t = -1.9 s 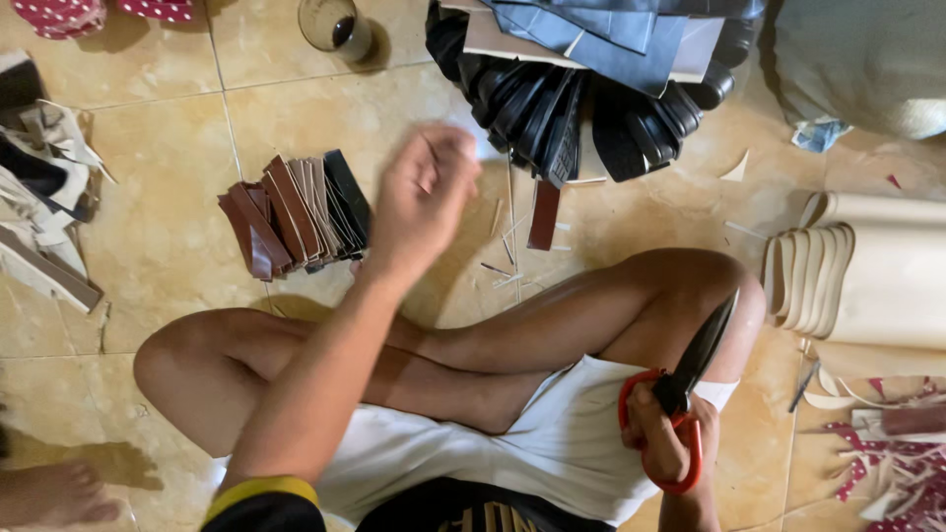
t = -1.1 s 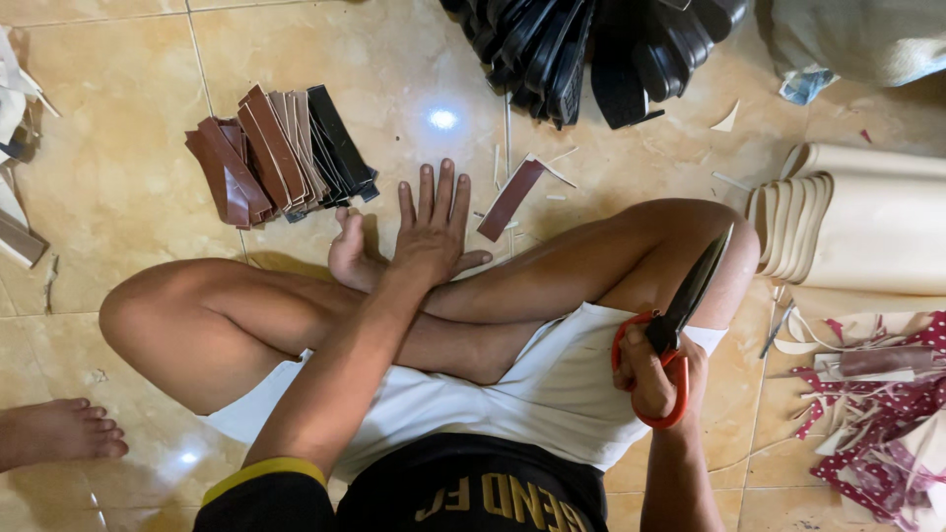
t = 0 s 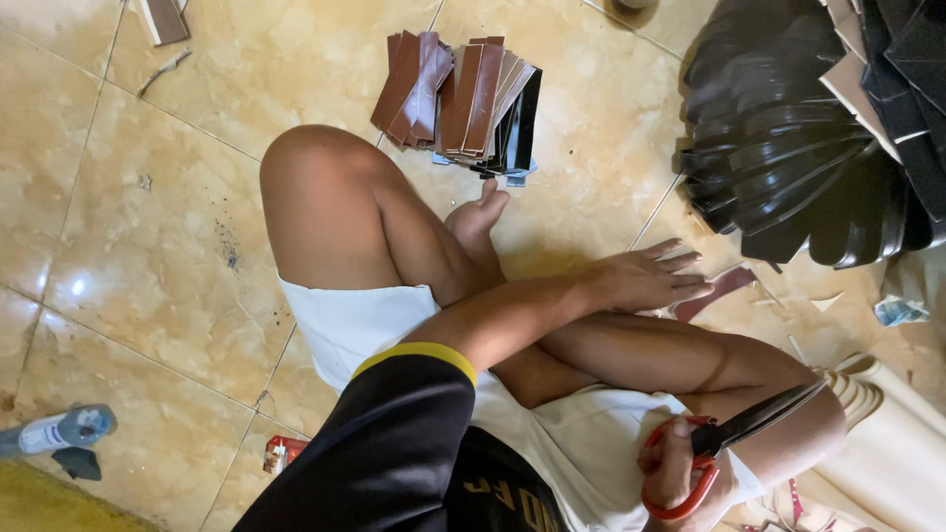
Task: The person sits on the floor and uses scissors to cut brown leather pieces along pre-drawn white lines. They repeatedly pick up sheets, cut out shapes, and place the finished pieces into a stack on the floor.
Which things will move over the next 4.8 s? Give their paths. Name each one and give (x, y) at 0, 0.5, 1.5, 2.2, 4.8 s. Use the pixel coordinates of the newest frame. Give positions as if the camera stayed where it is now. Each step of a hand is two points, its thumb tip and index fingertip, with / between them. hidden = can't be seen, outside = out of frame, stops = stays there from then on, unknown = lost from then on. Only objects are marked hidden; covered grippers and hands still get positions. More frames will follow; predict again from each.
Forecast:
red-handled scissors: (712, 437) (704, 443) (672, 426) (682, 426) hidden
small brown leather strip: (714, 293) (716, 324) hidden hidden hidden
left hand: (669, 315)/(725, 296) (692, 329)/(733, 316) (762, 337)/(764, 332) outside outside
right hand: (680, 425)/(668, 433) (670, 433)/(661, 436) (643, 417)/(644, 413) (657, 415)/(653, 414) unknown

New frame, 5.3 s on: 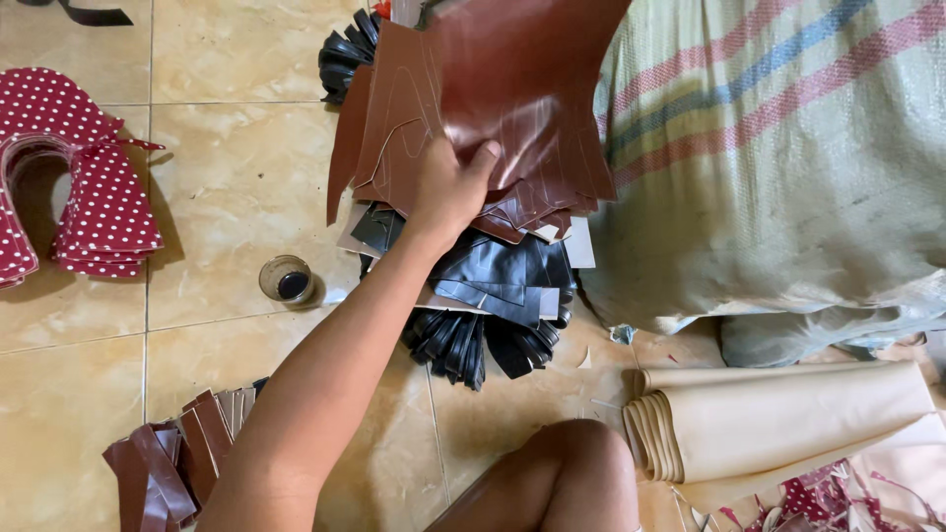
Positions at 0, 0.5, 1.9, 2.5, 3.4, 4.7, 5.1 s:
red-handled scissors: hidden (915, 193) outside outside outside outside outside
large brown leather sheet with white lines: (520, 81) (644, 113) (582, 517) outside outside outside outside
left hand: (503, 145)/(483, 122) (447, 230)/(524, 231) outside/(515, 505) outside outside outside outside

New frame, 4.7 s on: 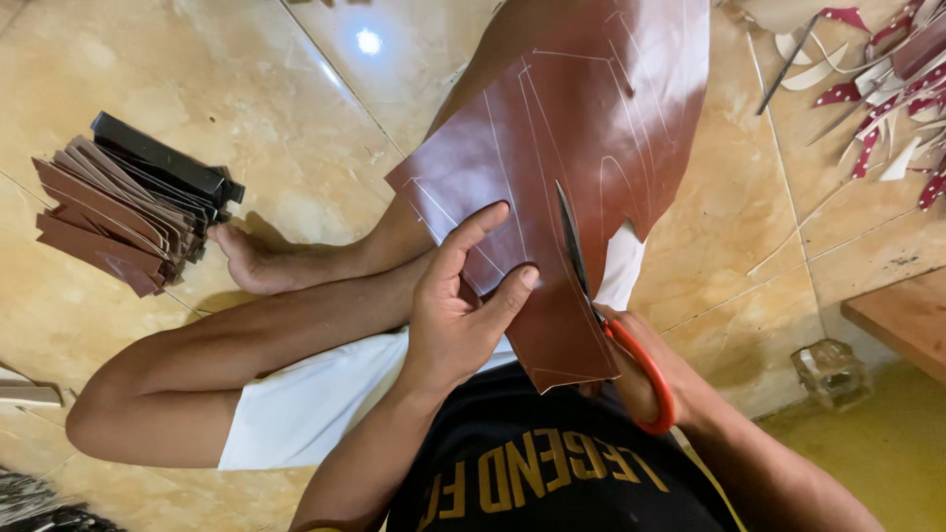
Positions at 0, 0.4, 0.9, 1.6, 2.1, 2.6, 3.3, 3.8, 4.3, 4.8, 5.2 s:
red-handled scissors: (594, 310) (587, 319) (575, 287) (566, 244) (580, 179) (487, 247) (421, 266) (437, 271) (413, 271) (431, 278) (411, 257)
large brown leather sheet with white lines: (569, 177) (564, 173) (570, 183) (583, 182) (629, 106) stops
brown leather pattern piece: hidden hidden hidden hidden (424, 359) (227, 144) (52, 157) (78, 179) (123, 201) (121, 255) (112, 307)
left hand: (531, 273)/(506, 209) (520, 275)/(497, 214) (503, 284)/(481, 227) (505, 298)/(483, 237) (354, 394)/(302, 241) (256, 252)/(172, 164) (243, 311)/(47, 199) (231, 308)/(41, 190) (267, 322)/(91, 202) (195, 306)/(31, 209) (205, 354)/outside
right hand: (576, 340)/(575, 356) (568, 354)/(571, 373) (543, 335)/(544, 316) (562, 274)/(566, 292) (524, 243)/(523, 264) (458, 300)/(452, 269) (413, 325)/(393, 275) (414, 302)/(457, 332) (389, 332)/(425, 308) (411, 320)/(435, 316) (389, 324)/(415, 293)

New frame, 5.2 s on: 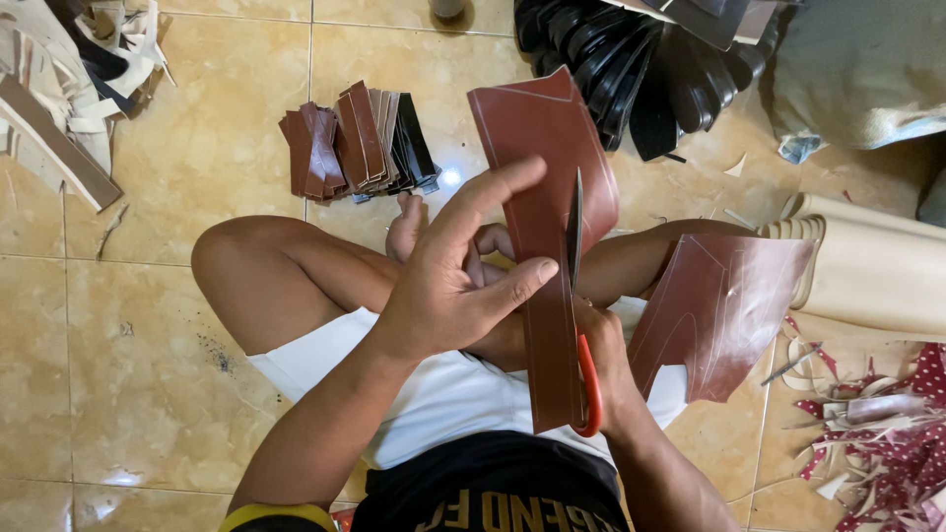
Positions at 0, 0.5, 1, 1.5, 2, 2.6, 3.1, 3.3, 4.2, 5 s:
red-handled scissors: (576, 303) (577, 312) (572, 383) (570, 395) (588, 394) (603, 395) (584, 363) (584, 365) (565, 315) (616, 365)
brown leather pattern piece: (544, 207) (534, 247) (531, 348) (550, 351) (596, 272) (579, 262) (566, 267) (552, 268) (557, 338) (561, 327)
left hand: (549, 260)/(521, 145) (521, 242)/(511, 173) (448, 319)/(483, 247) (499, 363)/(574, 295) (522, 348)/(554, 234) (530, 357)/(524, 233) (524, 353)/(517, 227) (527, 344)/(516, 223) (540, 296)/(527, 222) (514, 341)/(551, 297)
right hand: (537, 333)/(545, 329) (536, 356)/(533, 333) (586, 433)/(573, 445) (585, 447)/(577, 449) (595, 446)/(559, 408) (578, 445)/(548, 410) (554, 411)/(545, 384) (551, 414)/(548, 413) (530, 313)/(531, 295) (597, 392)/(608, 383)

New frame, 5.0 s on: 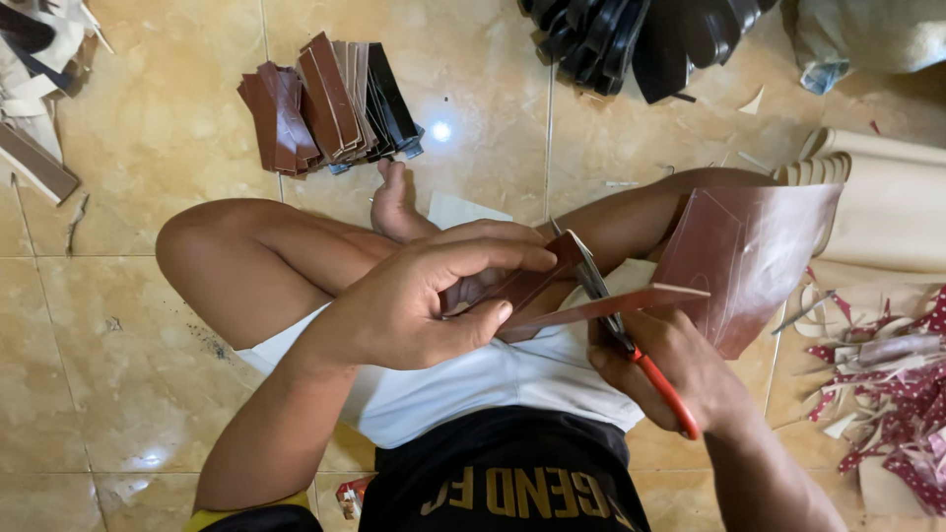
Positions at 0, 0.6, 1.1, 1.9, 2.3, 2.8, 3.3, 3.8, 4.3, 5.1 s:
red-handled scissors: (615, 325) (723, 283) (760, 266) (657, 319) (609, 312) (619, 308) (586, 326) (583, 322) (583, 328) (590, 309)
brown leather pattern piece: (554, 296) (589, 325) (526, 308) (515, 235) (504, 194) (498, 186) (505, 182) (512, 190) (514, 200) (534, 228)
left hand: (504, 314)/(542, 263) (533, 356)/(585, 254) (403, 243)/(505, 243) (527, 245)/(533, 223) (530, 223)/(506, 152) (509, 211)/(477, 105) (538, 247)/(519, 167) (550, 254)/(535, 174) (554, 255)/(536, 183) (560, 278)/(561, 214)
right hand: (596, 355)/(608, 345) (665, 314)/(645, 313) (667, 295)/(661, 281) (578, 346)/(575, 333) (586, 331)/(567, 342) (572, 340)/(559, 348) (568, 343)/(559, 341) (550, 335)/(559, 324) (552, 342)/(563, 365) (562, 330)/(558, 347)

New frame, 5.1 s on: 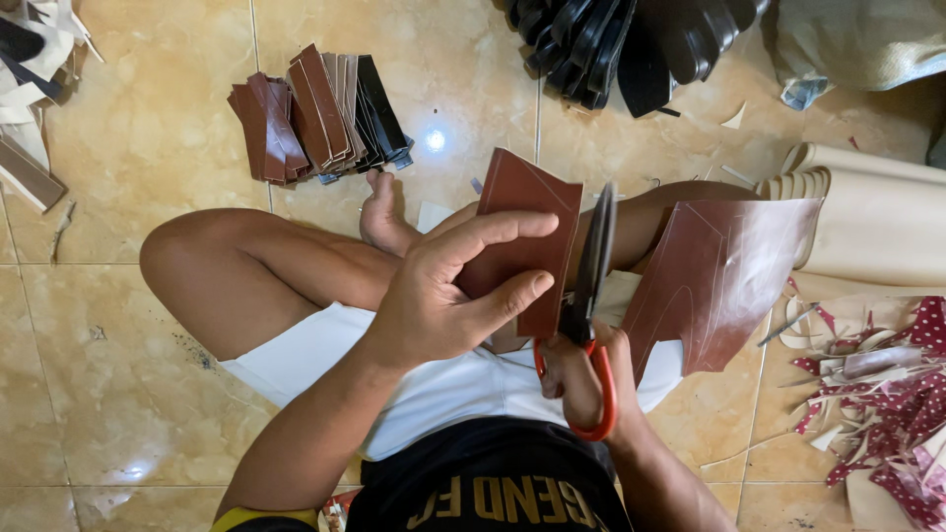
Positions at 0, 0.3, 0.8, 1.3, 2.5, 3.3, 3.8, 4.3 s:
red-handled scissors: (581, 318) (595, 329) (598, 333) (572, 347) (566, 340) (577, 334) (583, 341) (586, 345)
brown leather pattern piece: (525, 236) (530, 282) (535, 294) (517, 189) (518, 187) (491, 175) (520, 194) (524, 203)
left hand: (550, 287)/(551, 223) (539, 316)/(559, 273) (537, 322)/(563, 276) (510, 221)/(504, 132) (518, 230)/(490, 152) (507, 221)/(468, 119) (508, 254)/(507, 153) (513, 260)/(515, 156)
right hand: (553, 337)/(550, 354) (569, 347)/(569, 312) (581, 336)/(588, 355) (553, 362)/(559, 360) (545, 351)/(557, 363) (557, 351)/(571, 364) (564, 362)/(587, 367) (570, 357)/(591, 372)

